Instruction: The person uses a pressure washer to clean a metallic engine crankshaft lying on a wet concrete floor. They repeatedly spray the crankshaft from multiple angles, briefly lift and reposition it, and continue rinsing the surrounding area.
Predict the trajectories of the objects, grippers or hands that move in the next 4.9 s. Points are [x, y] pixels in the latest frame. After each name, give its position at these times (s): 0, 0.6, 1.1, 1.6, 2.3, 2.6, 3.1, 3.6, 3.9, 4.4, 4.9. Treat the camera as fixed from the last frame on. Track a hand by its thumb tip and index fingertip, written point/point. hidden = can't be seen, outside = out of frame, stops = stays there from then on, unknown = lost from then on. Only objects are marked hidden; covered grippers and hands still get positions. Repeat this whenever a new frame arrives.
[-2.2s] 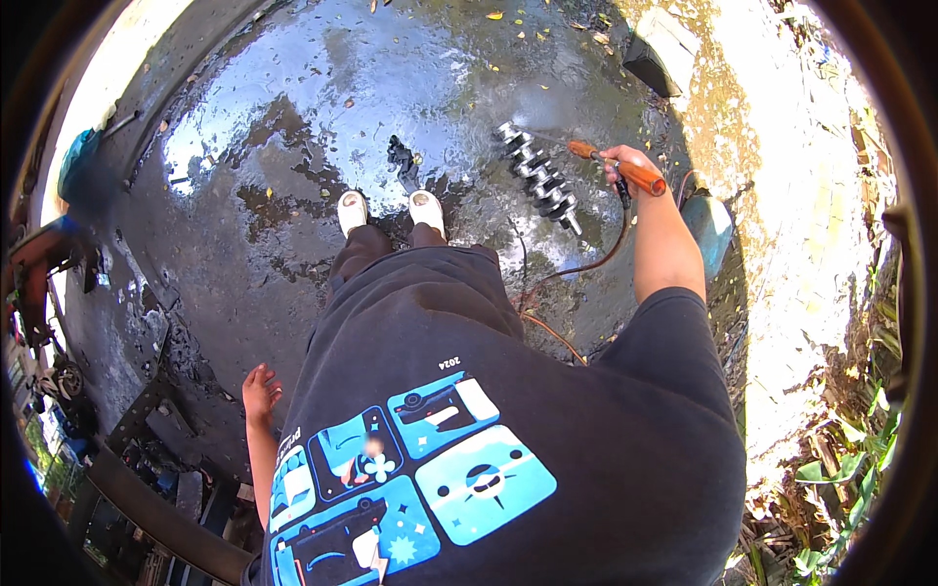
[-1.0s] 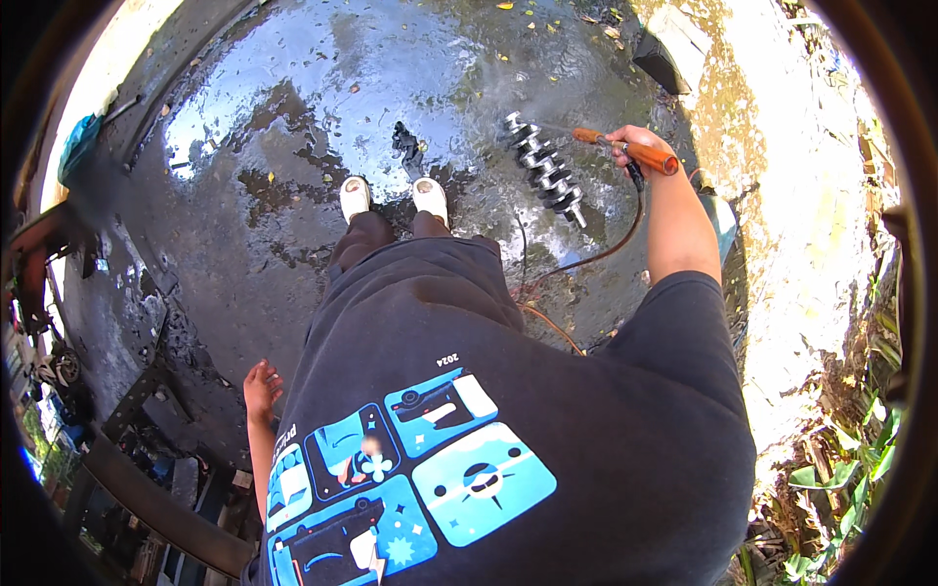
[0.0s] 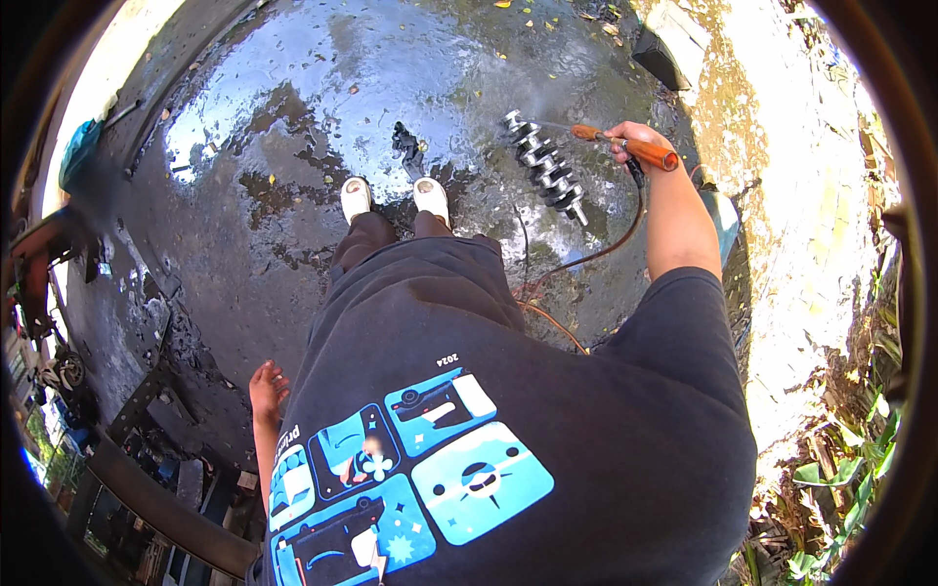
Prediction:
orange-handled pressure washer wand with hose: [604, 138] [598, 150] [498, 225] [431, 244] [383, 71] [387, 40] [391, 28] [398, 36] [389, 38] [388, 42] [395, 46]
left hand: [268, 362]/[273, 360] [265, 351]/[270, 349] [223, 249]/[229, 249] [200, 238]/[206, 240] [150, 208]/[158, 211] [122, 223]/[130, 226] [132, 245]/[140, 250] [126, 227]/[135, 232] [130, 245]/[137, 242] [128, 230]/[135, 235] [128, 228]/[136, 234]
right hand: [609, 133]/[610, 138] [599, 146]/[597, 151] [487, 236]/[497, 228] [416, 252]/[427, 248] [367, 66]/[370, 75] [376, 28]/[377, 37] [381, 19]/[386, 26] [387, 26]/[395, 33] [379, 28]/[390, 35] [377, 33]/[391, 40] [385, 36]/[395, 44]

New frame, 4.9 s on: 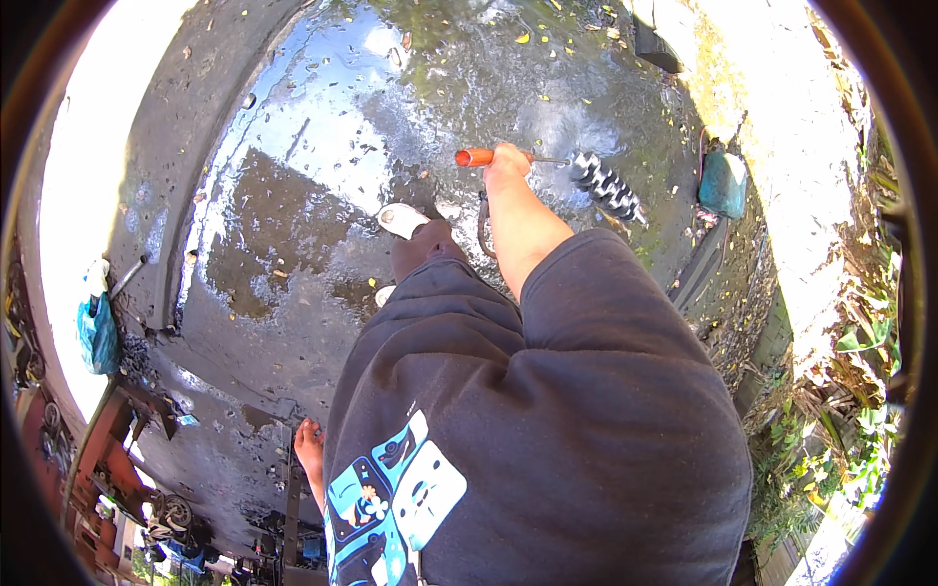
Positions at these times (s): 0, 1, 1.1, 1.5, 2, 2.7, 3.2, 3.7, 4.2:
orange-handled pressure washer wand with hose: [516, 157] [489, 137] [481, 129] [461, 85] [456, 72] [459, 74] [522, 147] [628, 267] [672, 253]
left hand: [304, 422]/[308, 418] [252, 286]/[257, 282] [278, 184]/[282, 178] [393, 73]/[387, 77] [390, 54]/[386, 60] [395, 54]/[392, 60] [426, 100]/[426, 104] [272, 109]/[269, 118] [335, 138]/[330, 143]
right hand: [501, 147]/[511, 152] [473, 134]/[468, 137] [457, 124]/[453, 128] [433, 93]/[426, 99] [426, 78]/[419, 83] [428, 82]/[420, 86] [496, 154]/[508, 162] [628, 281]/[622, 277] [675, 266]/[670, 268]

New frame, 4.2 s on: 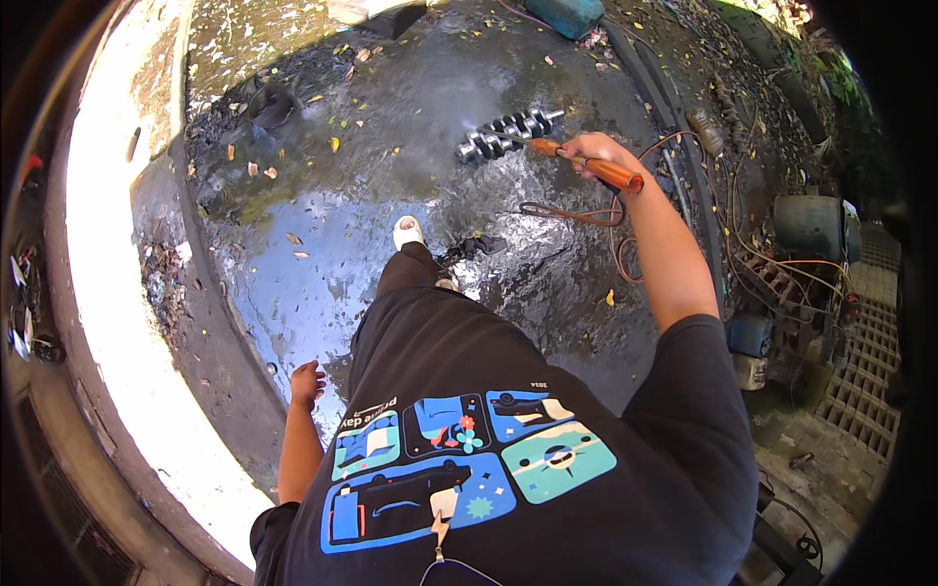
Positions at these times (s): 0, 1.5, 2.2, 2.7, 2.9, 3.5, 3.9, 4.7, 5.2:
orange-handled pressure washer wand with hose: [553, 149] [590, 244] [539, 66] [482, 10] [493, 19] [570, 90] [593, 99] [578, 77] [577, 79]
left hand: [315, 362]/[319, 364] [401, 376]/[396, 377] [360, 298]/[362, 305] [302, 224]/[308, 231] [308, 249]/[314, 258] [324, 231]/[329, 236] [374, 294]/[377, 299] [373, 317]/[376, 319] [380, 325]/[382, 328]
right hand: [568, 153]/[568, 159] [604, 270]/[598, 253] [572, 69]/[552, 68] [483, 1]/[493, 6] [493, 6]/[501, 11] [587, 89]/[586, 93] [605, 95]/[605, 99] [587, 67]/[591, 70] [585, 69]/[590, 71]

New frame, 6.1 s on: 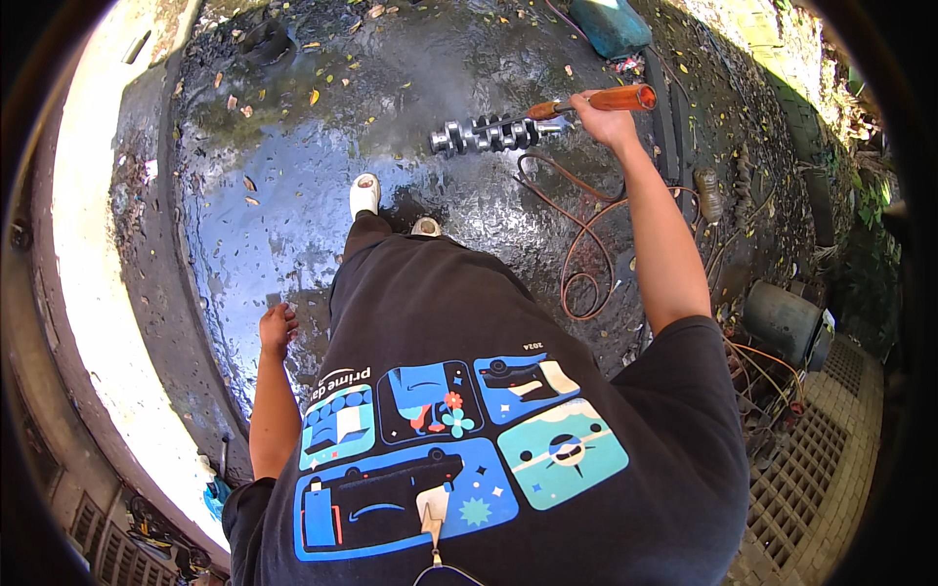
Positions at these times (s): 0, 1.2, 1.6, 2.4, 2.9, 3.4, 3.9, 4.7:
orange-handled pressure washer wand with hose: [557, 107] [554, 108] [554, 108] [553, 107] [564, 126] [557, 227] [540, 301] [537, 323]
left hand: [283, 304]/[288, 305] [280, 302]/[284, 305] [280, 302]/[284, 303] [283, 303]/[287, 302] [283, 298]/[286, 296] [299, 353]/[302, 352] [285, 375]/[286, 370] [300, 399]/[302, 395]
right hand: [570, 98]/[578, 102] [565, 99]/[575, 100] [565, 99]/[573, 101] [564, 97]/[573, 100] [573, 117]/[581, 121] [572, 237]/[571, 231] [556, 321]/[556, 313] [550, 346]/[551, 335]

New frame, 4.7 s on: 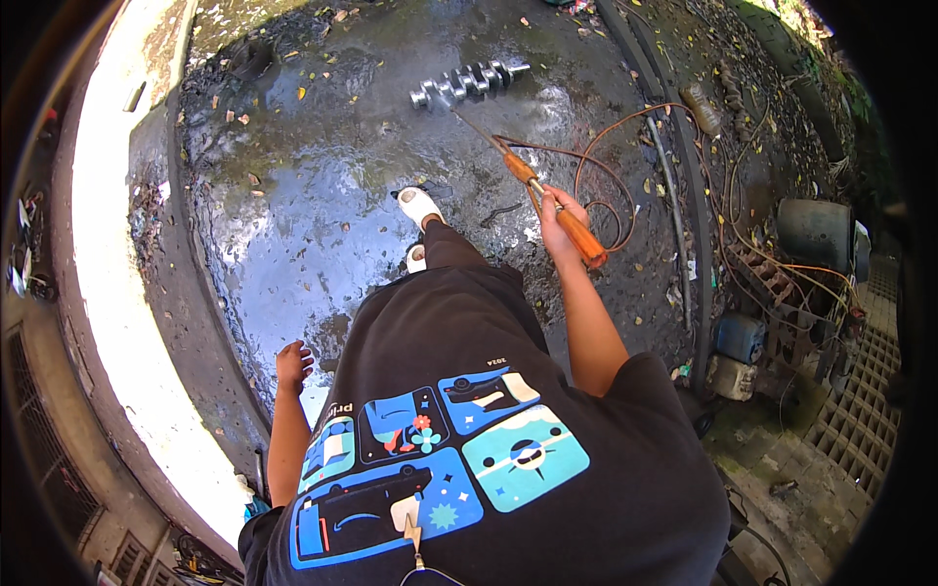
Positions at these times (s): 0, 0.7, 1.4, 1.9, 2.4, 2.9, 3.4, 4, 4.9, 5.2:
orange-handled pressure washer wand with hose: [525, 173] [533, 168] [546, 180] [564, 206] [533, 191] [527, 189] [523, 193] stops
left hand: [299, 342]/[303, 342] [299, 338]/[303, 338] [307, 345]/[311, 346] [299, 344]/[300, 345] [437, 324]/[411, 337] [456, 356]/[417, 336] stops
right hand: [547, 194]/[547, 187] [553, 188]/[554, 182] [573, 207]/[568, 201] [590, 239]/[581, 238] [554, 225]/[546, 221] [549, 222]/[542, 217] [544, 226]/[538, 222] stops

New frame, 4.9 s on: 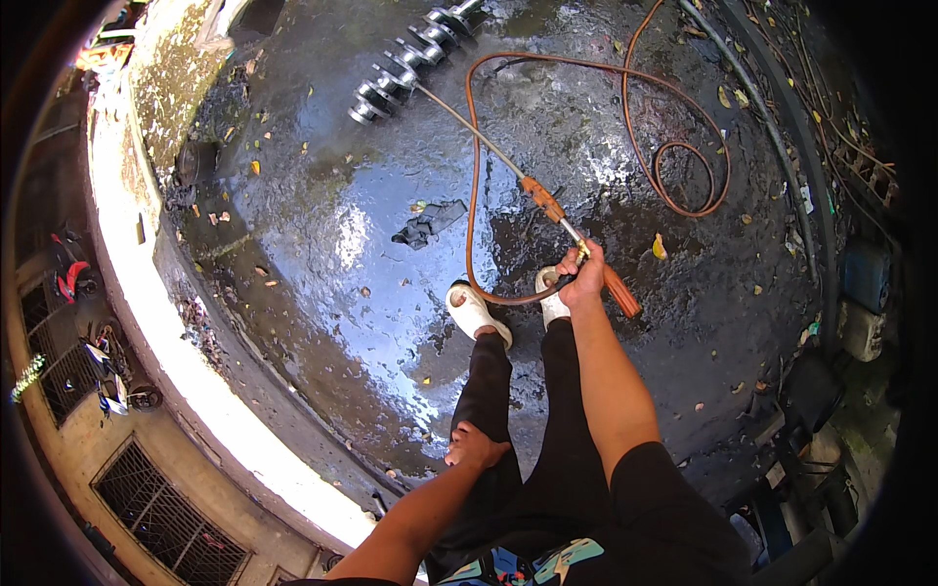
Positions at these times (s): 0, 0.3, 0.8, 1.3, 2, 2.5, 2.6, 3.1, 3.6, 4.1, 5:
orange-handled pressure washer wand with hose: [539, 196] [539, 196] [540, 196] [539, 196] [540, 196] [544, 195] [550, 194] [562, 176] [537, 68] outside [563, 105]
right hand: [590, 241]/[580, 240] [590, 241]/[581, 243] [591, 241]/[580, 237] [591, 240]/[581, 243] [590, 241]/[580, 240] [596, 238]/[584, 234] [601, 237]/[590, 234] [620, 222]/[605, 213] [618, 84]/[598, 81] outside [632, 130]/[615, 131]

